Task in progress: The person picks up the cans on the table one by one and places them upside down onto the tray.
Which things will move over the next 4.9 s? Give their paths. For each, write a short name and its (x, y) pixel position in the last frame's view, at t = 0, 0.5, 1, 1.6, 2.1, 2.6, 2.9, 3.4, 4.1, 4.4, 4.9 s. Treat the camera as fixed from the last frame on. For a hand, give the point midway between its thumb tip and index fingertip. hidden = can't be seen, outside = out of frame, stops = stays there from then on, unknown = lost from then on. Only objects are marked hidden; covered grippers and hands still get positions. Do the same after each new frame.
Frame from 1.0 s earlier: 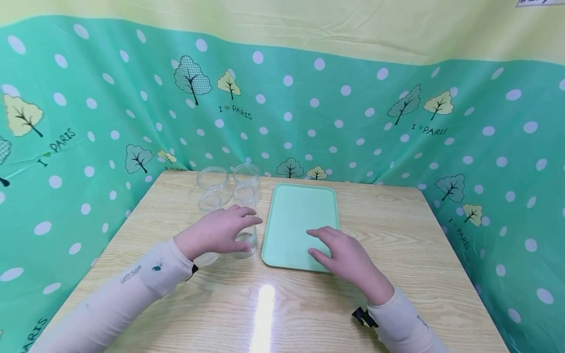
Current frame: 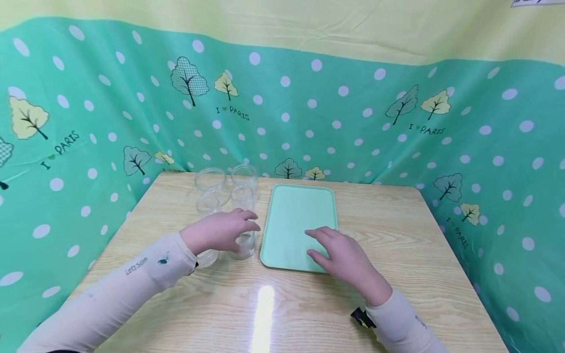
clear plastic jar: (242, 243) (242, 244) (242, 244) (243, 240) (246, 230) (254, 219) (260, 216) (266, 214) (281, 219) (286, 224) (288, 229)
left hand: (244, 241) (242, 242) (242, 244) (239, 242) (240, 234) (247, 221) (251, 217) (253, 216) (264, 221) (269, 226) (271, 231)
right hand: (304, 244) (303, 245) (302, 246) (302, 245) (303, 244) (305, 242) (307, 238) stops

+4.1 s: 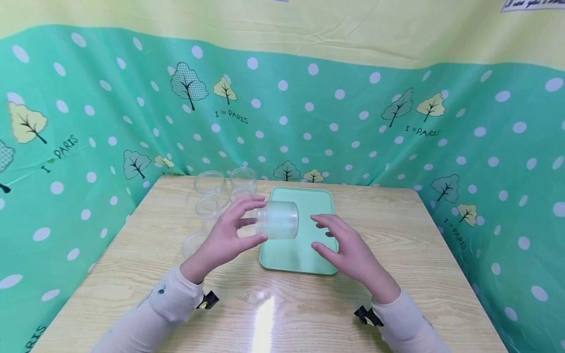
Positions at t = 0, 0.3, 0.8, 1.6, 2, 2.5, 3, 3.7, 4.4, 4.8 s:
clear plastic jar: (279, 220) (284, 224) (286, 230) (287, 231) (291, 235) stops
left hand: (263, 222) (267, 227) (269, 231) (269, 234) stops

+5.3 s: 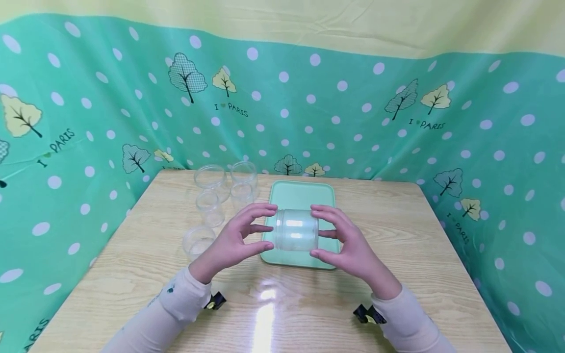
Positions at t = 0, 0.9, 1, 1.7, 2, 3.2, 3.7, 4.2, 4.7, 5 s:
clear plastic jar: (297, 230) (311, 213) (310, 210) (312, 192) stops
left hand: (270, 232) (277, 255) (278, 261) (282, 267) (282, 269) (283, 294) stops
right hand: (309, 234) (324, 218) (324, 215) (319, 192) (320, 190) (309, 186) stops

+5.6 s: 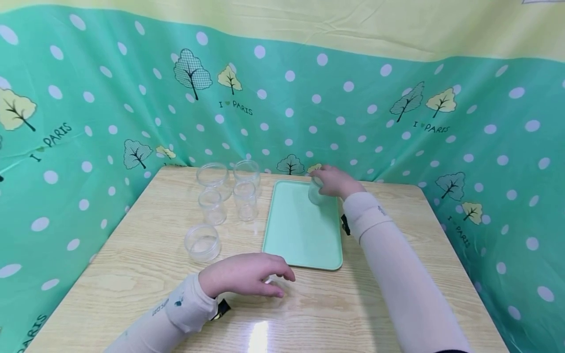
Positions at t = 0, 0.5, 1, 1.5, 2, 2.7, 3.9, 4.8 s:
left hand: (285, 292) (285, 291) (286, 282) (290, 274) (288, 271) (286, 273) (241, 248) (218, 245)
right hand: (311, 184) (310, 185) (305, 189) (300, 206) (301, 230) (303, 232) (305, 246) (308, 254)

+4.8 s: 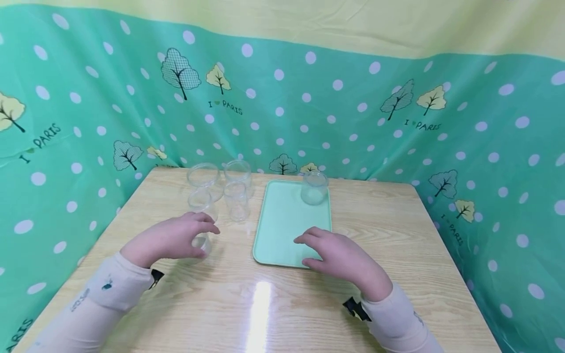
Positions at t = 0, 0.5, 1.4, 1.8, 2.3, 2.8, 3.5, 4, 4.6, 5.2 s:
short clear plastic jar: (196, 243) (196, 243) (195, 245) (195, 245) (200, 244) (218, 235) (233, 222) (242, 219) (246, 219) (250, 218)
left hand: (206, 246) (202, 249) (195, 254) (194, 251) (197, 245) (214, 237) (226, 226) (234, 220) (238, 220) (241, 219)
right hand: (297, 255) (298, 257) (301, 255) (302, 254) (303, 252) (305, 251) (308, 249) (309, 248) (309, 246) (310, 243)

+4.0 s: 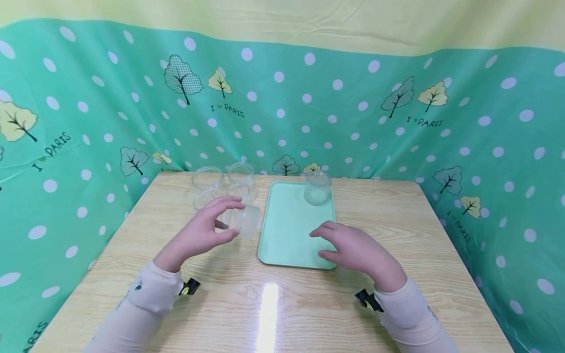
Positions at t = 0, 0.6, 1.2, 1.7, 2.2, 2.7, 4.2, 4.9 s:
short clear plastic jar: (245, 220) (249, 220) (253, 219) (256, 216) (262, 218) (268, 223) (279, 235) (279, 234)
left hand: (238, 221) (241, 221) (245, 220) (247, 218) (251, 221) (256, 225) (266, 238) (266, 238)
right hand: (312, 247) (313, 246) (313, 242) (308, 236) (305, 227) (303, 224) (291, 236) (289, 238)

